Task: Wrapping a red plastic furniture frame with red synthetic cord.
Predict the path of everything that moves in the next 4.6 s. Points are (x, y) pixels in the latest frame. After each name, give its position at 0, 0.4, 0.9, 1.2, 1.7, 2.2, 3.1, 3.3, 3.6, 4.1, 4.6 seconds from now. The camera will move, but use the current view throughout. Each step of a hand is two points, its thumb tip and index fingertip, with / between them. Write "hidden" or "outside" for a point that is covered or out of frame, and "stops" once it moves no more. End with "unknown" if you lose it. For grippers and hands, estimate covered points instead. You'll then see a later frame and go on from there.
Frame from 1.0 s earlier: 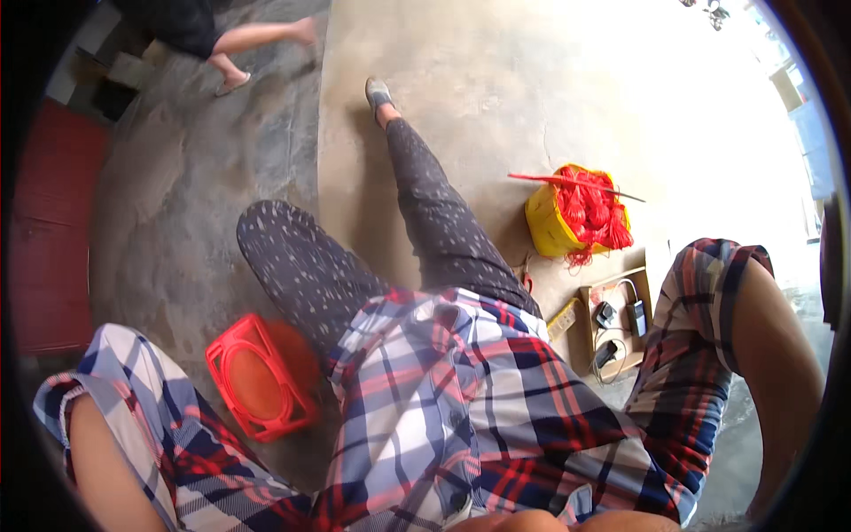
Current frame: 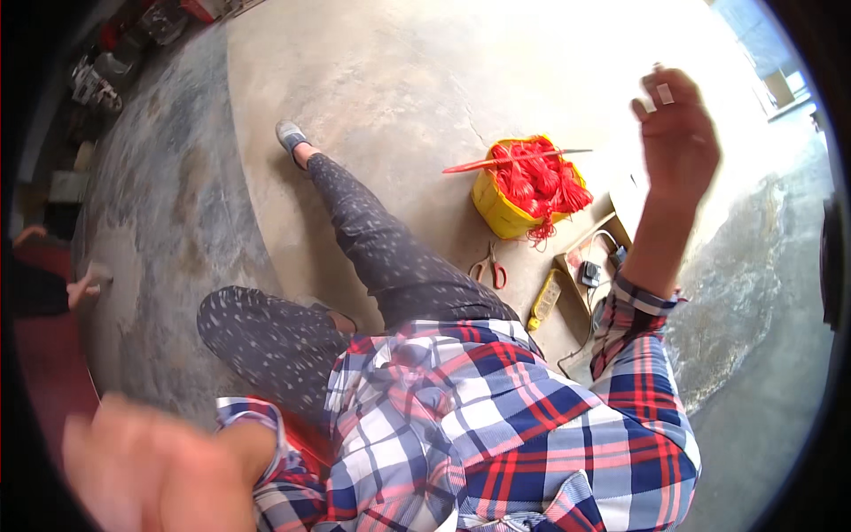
red cord-wrapped frame with black corner: (516, 158) (516, 158) (530, 152) (529, 163) (468, 134) (442, 123) (101, 221) (225, 250) (251, 253) (260, 271) (285, 312)
small red cord bundle: (541, 231) (541, 231) (541, 231) (541, 231) (541, 238) (517, 214) (365, 225) (390, 215) (368, 273) (365, 258) (371, 261)
thick red cord skein: (569, 192) (569, 192) (566, 191) (580, 202) (621, 188) (575, 181) hidden hidden hidden hidden hidden
right hand: (705, 114)/(670, 75) (573, 166)/(570, 168) (554, 186)/(565, 188) (577, 197)/(574, 197) (636, 185)/(621, 173) (547, 199)/(544, 195) (369, 224)/(369, 218) (387, 177)/(376, 183) (339, 225)/(338, 228) (348, 232)/(351, 226) (354, 245)/(357, 244)

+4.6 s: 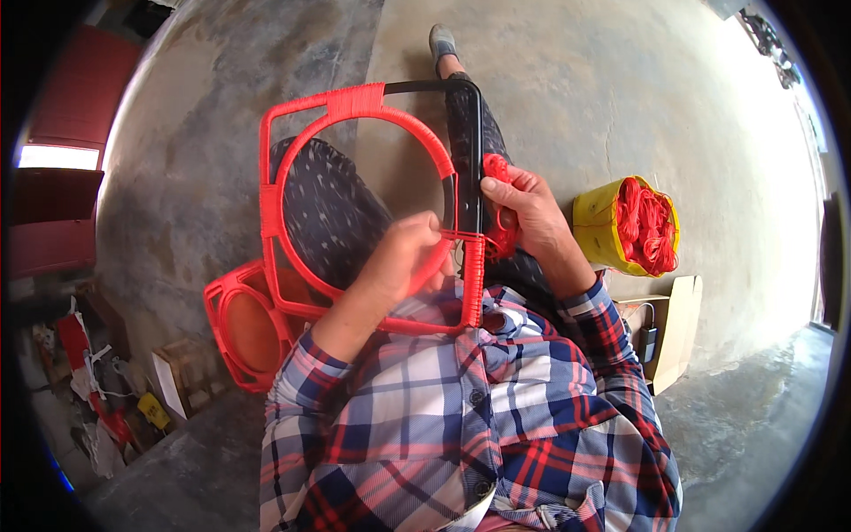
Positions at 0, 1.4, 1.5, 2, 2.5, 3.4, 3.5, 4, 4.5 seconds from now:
small red cord bundle: (499, 213) (667, 245) (601, 250) (488, 236) (539, 249) (550, 236) (548, 241) (507, 191) (459, 177)
left hand: (434, 235)/(444, 240) (438, 222)/(449, 228) (442, 218)/(455, 222) (420, 216)/(431, 216) (410, 215)/(421, 218) (439, 227)/(446, 225) (437, 228)/(442, 226) (429, 215)/(441, 205) (438, 234)/(444, 214)
right hand: (483, 184)/(483, 185) (685, 230)/(682, 218) (597, 253)/(585, 239) (491, 216)/(497, 181) (559, 257)/(558, 241) (537, 242)/(534, 240) (536, 252)/(535, 250) (525, 211)/(524, 188) (489, 244)/(492, 229)

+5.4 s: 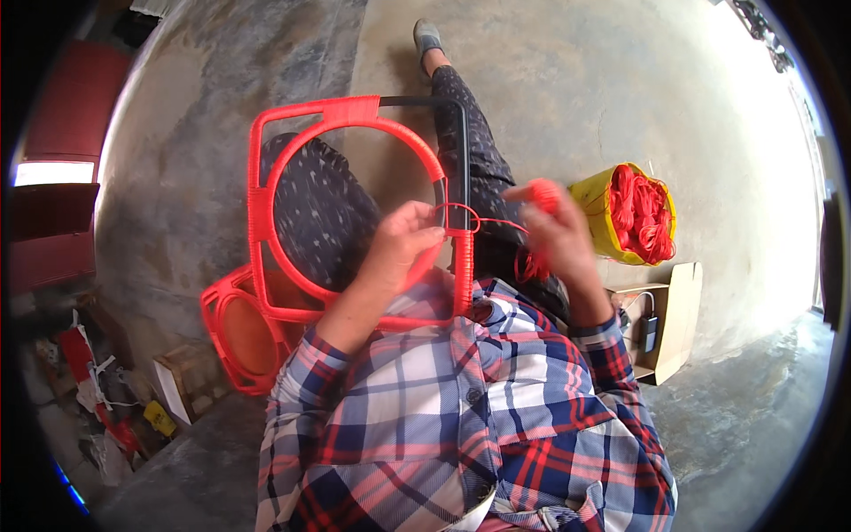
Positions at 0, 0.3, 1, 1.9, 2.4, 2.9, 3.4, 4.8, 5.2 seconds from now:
small red cord bundle: (540, 219) (526, 230) (496, 256) (535, 229) (555, 208) (534, 210) (545, 218) (507, 181) (427, 172)
left hand: (439, 227)/(442, 213) (440, 231)/(434, 226) (423, 216)/(432, 207) (398, 200)/(412, 198) (425, 211)/(446, 199) (435, 218)/(446, 217) (426, 216)/(437, 212) (421, 204)/(422, 183) (428, 227)/(432, 200)
right hand: (526, 208)/(520, 203) (512, 233)/(512, 222) (509, 269)/(494, 240) (559, 237)/(563, 225) (547, 201)/(534, 185) (518, 219)/(518, 226) (530, 218)/(518, 215) (443, 222)/(422, 193) (502, 218)/(506, 202)

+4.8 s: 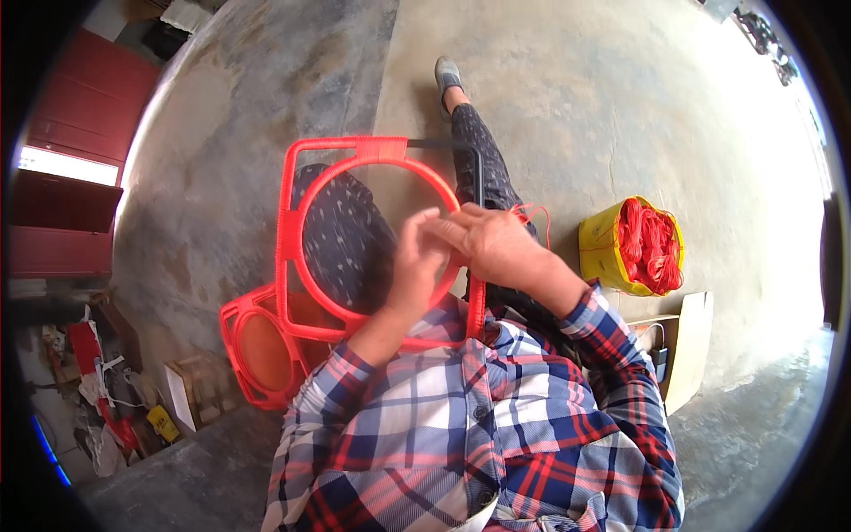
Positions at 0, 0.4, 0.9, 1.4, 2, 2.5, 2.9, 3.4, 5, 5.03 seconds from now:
red cord-wrapped frame with black corner: (380, 239) (377, 246) (381, 240) (381, 241) (380, 242) (394, 236) (402, 220) (460, 177) (377, 239) (375, 239)
small red cord bundle: (516, 217) (443, 208) (540, 250) (569, 246) (694, 244) (527, 297) (526, 270) (516, 246) (469, 243) (487, 250)
left hand: (437, 237)/(439, 218) (443, 260)/(447, 234) (450, 260)/(462, 238) (453, 260)/(459, 248) (444, 241)/(456, 239) (468, 245)/(472, 245) (476, 240)/(480, 237) (467, 230)/(482, 214) (410, 237)/(421, 236) (411, 236)/(421, 235)
right hand: (457, 255)/(438, 227) (512, 252)/(516, 237) (581, 254)/(565, 246) (563, 238)/(554, 225) (706, 227)/(695, 214) (489, 268)/(498, 246) (608, 267)/(599, 235) unknown

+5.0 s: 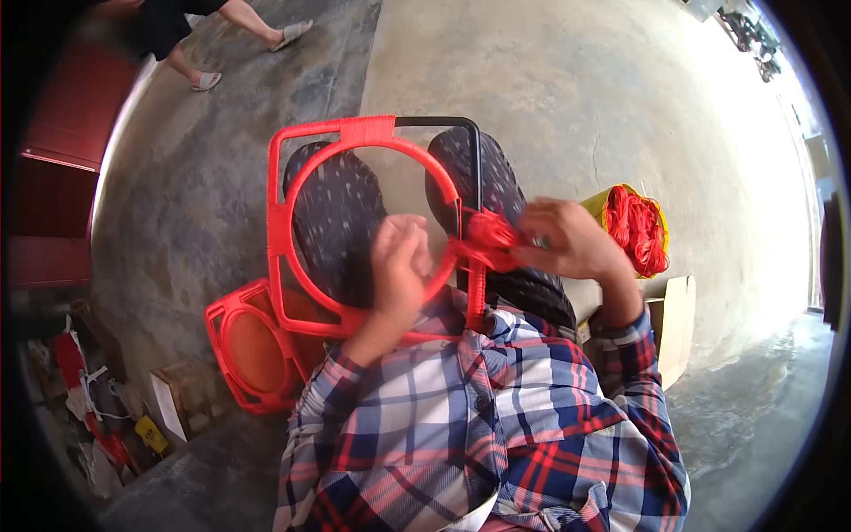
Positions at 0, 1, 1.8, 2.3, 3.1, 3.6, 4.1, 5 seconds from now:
small red cord bundle: (489, 237) (547, 261) (460, 223) (431, 223) (523, 245) (694, 254) (526, 282) (660, 243)
left hand: (412, 224)/(421, 223) (442, 244)/(445, 245) (441, 234)/(441, 217) (451, 247)/(460, 232) (454, 252)/(451, 248) (426, 220)/(449, 229) (447, 240)/(461, 233) (418, 211)/(433, 204)
right hand: (519, 249)/(524, 235) (531, 257)/(527, 258) (474, 230)/(465, 210) (498, 251)/(499, 242) (505, 247)/(509, 241) (718, 230)/(715, 230) (485, 261)/(478, 224) (669, 211)/(659, 208)

